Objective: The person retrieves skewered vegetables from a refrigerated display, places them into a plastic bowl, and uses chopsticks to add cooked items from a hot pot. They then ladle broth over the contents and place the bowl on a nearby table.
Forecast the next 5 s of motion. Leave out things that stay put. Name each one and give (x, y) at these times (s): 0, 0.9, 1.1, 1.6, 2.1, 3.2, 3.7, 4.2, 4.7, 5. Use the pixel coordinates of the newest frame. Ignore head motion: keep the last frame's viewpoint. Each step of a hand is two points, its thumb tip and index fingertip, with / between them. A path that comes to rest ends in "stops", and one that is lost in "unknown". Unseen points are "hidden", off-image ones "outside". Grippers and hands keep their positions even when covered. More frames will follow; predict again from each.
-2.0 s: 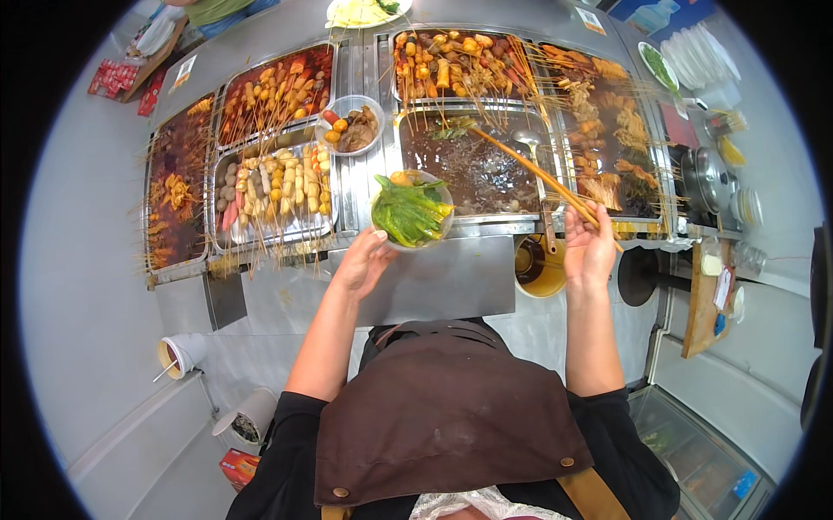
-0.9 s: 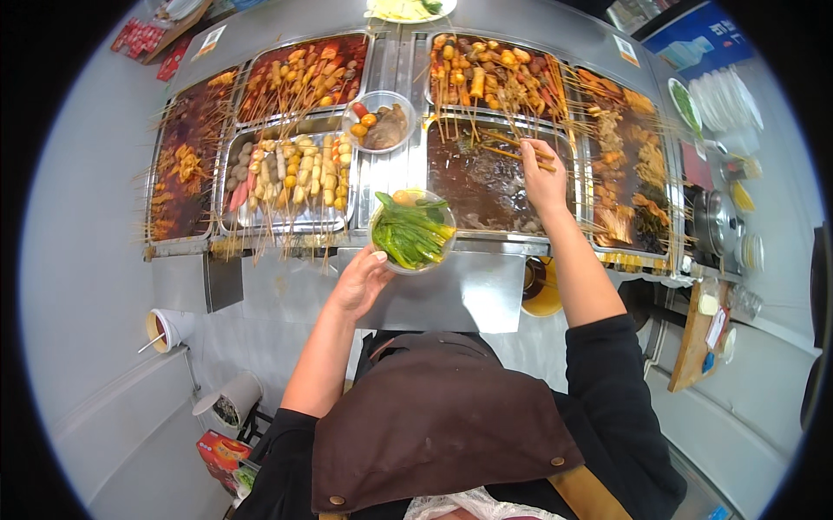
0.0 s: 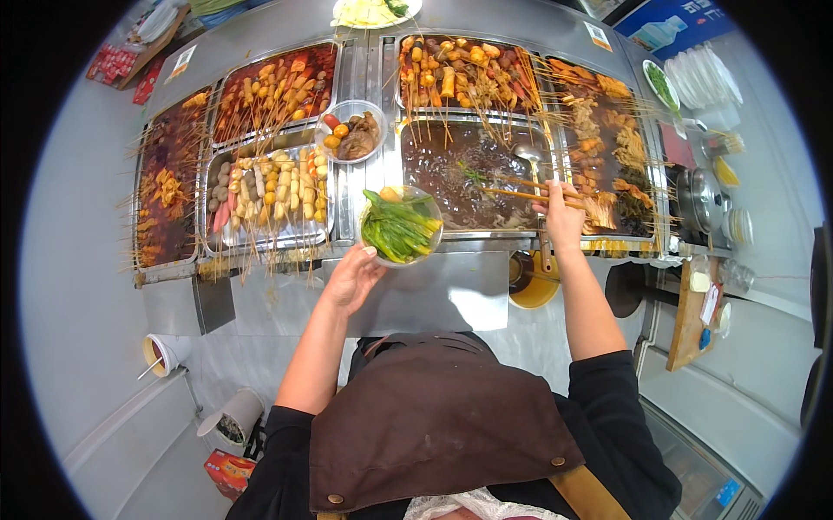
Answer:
clear plastic bowl of greens: (401, 225) (423, 204) (427, 201) (409, 204) (409, 205) (411, 216) (407, 220) (399, 228) (385, 240) (358, 253)
pair of long wooden chopsticks: (534, 191) (565, 208) (529, 221) (554, 222) (508, 234) (514, 234) (466, 231) (464, 225) (486, 245) (504, 238)
cooked green vegetable leaf: (472, 174) (458, 163) (420, 189) hidden hidden hidden hidden hidden hidden hidden
left hand: (370, 249)/(379, 237) (389, 226)/(401, 221) (394, 225)/(404, 216) (376, 230)/(388, 218) (378, 230)/(388, 221) (381, 245)/(390, 230) (378, 249)/(388, 233) (365, 254)/(377, 236) (352, 266)/(366, 248) (329, 281)/(342, 260)
right hand: (555, 182)/(546, 186) (624, 212)/(604, 209) (583, 215)/(563, 215) (607, 226)/(589, 222) (536, 233)/(526, 233) (576, 233)/(559, 229) (524, 224)/(510, 223) (525, 216)/(509, 216) (553, 230)/(536, 234) (567, 232)/(548, 234)

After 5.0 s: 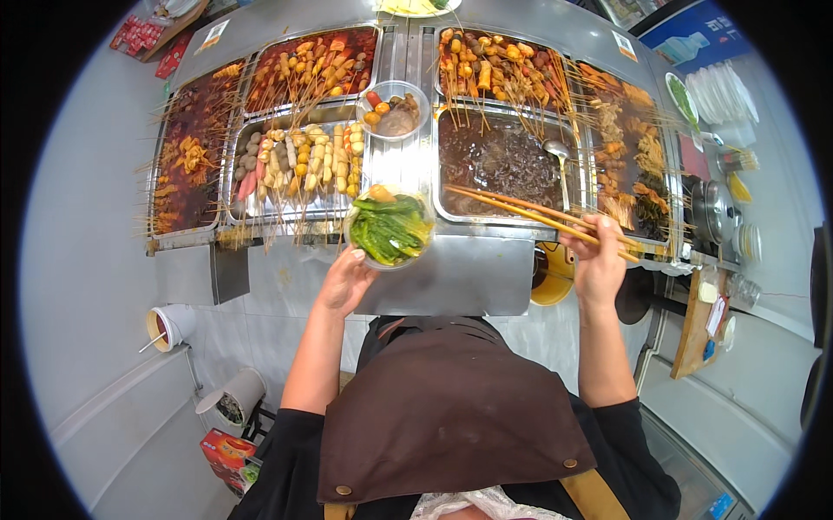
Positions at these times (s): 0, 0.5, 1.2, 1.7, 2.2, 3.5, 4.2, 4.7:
clear plastic bowl of greens: (391, 227) (365, 234) (431, 234) (468, 240) (468, 225) (499, 186) (534, 205) (578, 205)
pair of long wooden chopsticks: (544, 217) (430, 217) (449, 203) stops
metal ladle with wooden handle: (565, 192) (565, 192) (567, 193) (575, 200) (577, 215) (586, 235) (639, 222) (646, 225)
left hand: (360, 252)/(373, 234) (337, 264)/(351, 249) (399, 259)/(409, 245) (439, 271)/(445, 256) (440, 250)/(447, 238) (469, 205)/(476, 198) (504, 221)/(510, 214) (554, 217)/(558, 211)
right hand: (599, 219)/(581, 220) (429, 246)/(421, 233) (556, 226)/(566, 223) (564, 230)/(554, 228) (580, 247)/(562, 247) (600, 293)/(606, 271) (630, 241)/(624, 243) (641, 243)/(633, 243)

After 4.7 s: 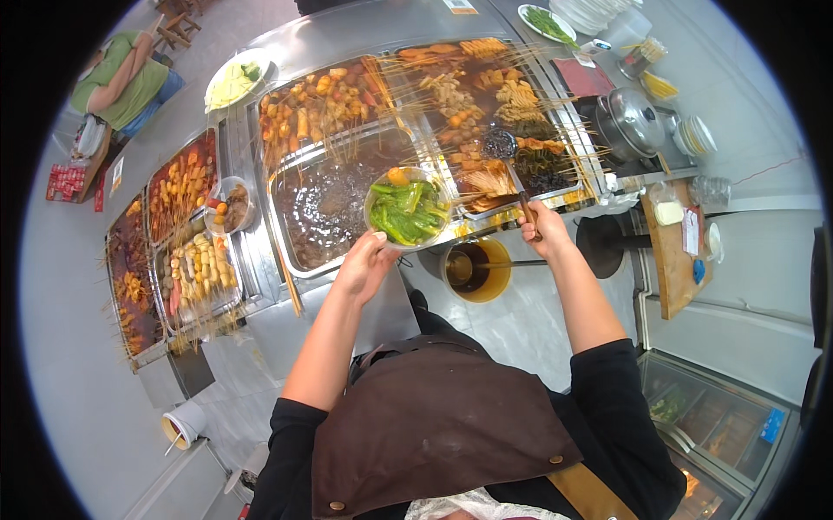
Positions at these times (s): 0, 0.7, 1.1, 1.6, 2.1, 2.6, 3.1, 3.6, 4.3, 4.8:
clear plastic bowl of greens: (407, 208) (437, 182) (432, 179) (428, 175) (426, 176) (371, 248) (328, 320) (324, 335) stops
metal ladle with wooden handle: (517, 183) (529, 198) (508, 207) (506, 193) (521, 188) (517, 181) (424, 222) hidden hidden hidden
left hand: (381, 236)/(392, 224) (411, 202)/(418, 202) (411, 201)/(419, 198) (407, 197)/(414, 195) (402, 201)/(407, 202) (352, 282)/(361, 264) (325, 347)/(328, 327) (333, 385)/(334, 370) outside outside
right hand: (531, 204)/(522, 208) (574, 228)/(551, 232) (557, 238)/(535, 244) (548, 234)/(534, 235) (566, 230)/(540, 230) (528, 227)/(537, 207) (443, 268)/(449, 245) (410, 230)/(415, 209) (340, 470)/(339, 466) (354, 472)/(355, 464)

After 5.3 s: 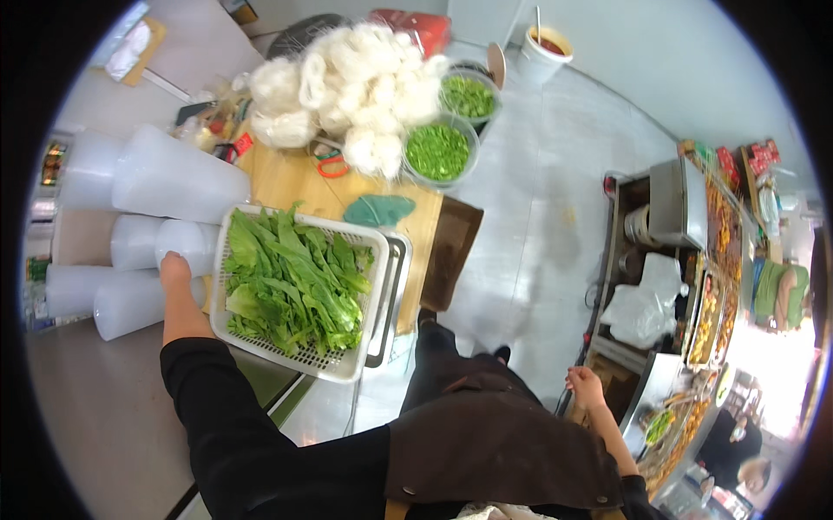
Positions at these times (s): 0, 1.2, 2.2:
clear round plastic lid: (184, 246) (586, 318) (655, 421)
left hand: (175, 255)/(174, 255) (552, 334)/(553, 333) (667, 405)/(664, 400)
right hand: (570, 373)/(567, 372) (608, 380)/(606, 368) (645, 432)/(640, 431)

